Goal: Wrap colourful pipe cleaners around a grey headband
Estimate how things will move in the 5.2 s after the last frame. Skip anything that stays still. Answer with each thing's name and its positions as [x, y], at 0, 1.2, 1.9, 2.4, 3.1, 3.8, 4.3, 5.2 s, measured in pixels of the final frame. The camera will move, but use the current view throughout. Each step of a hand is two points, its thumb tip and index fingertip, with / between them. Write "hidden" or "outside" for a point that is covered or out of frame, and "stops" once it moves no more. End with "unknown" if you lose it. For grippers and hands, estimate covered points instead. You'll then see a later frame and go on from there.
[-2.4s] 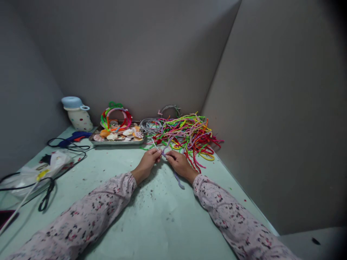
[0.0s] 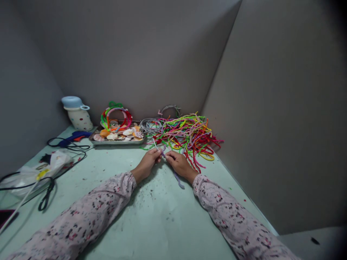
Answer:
lavender pipe cleaner: [164, 152] [164, 147] [164, 148] [164, 150] [164, 152] [164, 156] [164, 160] [165, 162]
right hand: [167, 157]/[164, 158] [171, 153]/[167, 154] stops

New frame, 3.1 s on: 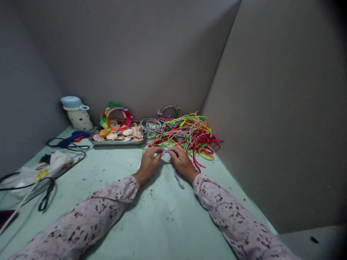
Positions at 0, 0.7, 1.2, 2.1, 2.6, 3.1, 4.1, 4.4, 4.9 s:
lavender pipe cleaner: [164, 152] [164, 157] [164, 160] [165, 162] [163, 160] [164, 162] stops

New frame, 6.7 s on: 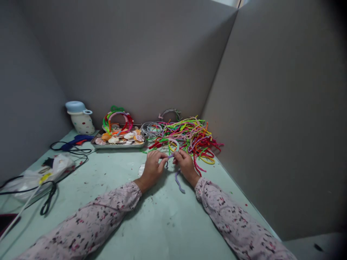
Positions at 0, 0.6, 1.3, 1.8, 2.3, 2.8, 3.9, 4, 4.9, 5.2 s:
pipe-cleaner-wrapped headband: [175, 150] [173, 146] [171, 140] [172, 139] [169, 133] [170, 136] [171, 163] [171, 164] [171, 171] [171, 172]
lavender pipe cleaner: [169, 159] [170, 152] [168, 145] [169, 144] [165, 141] [163, 144] [165, 150] stops
left hand: [167, 158]/[168, 159] [165, 153]/[166, 156] [165, 145]/[167, 148] [166, 145]/[167, 147] [161, 136]/[161, 141] [160, 137]/[157, 142] [162, 143]/[164, 143] [163, 143]/[165, 143] [166, 146]/[166, 147] [161, 148]/[163, 150]
right hand: [175, 152]/[175, 159] [173, 153]/[170, 154] [176, 149]/[172, 148] [176, 145]/[173, 145] [178, 139]/[176, 139] [177, 139]/[175, 138] [173, 141]/[171, 142] [172, 142]/[170, 142] [169, 146]/[167, 146] [166, 149]/[165, 151]

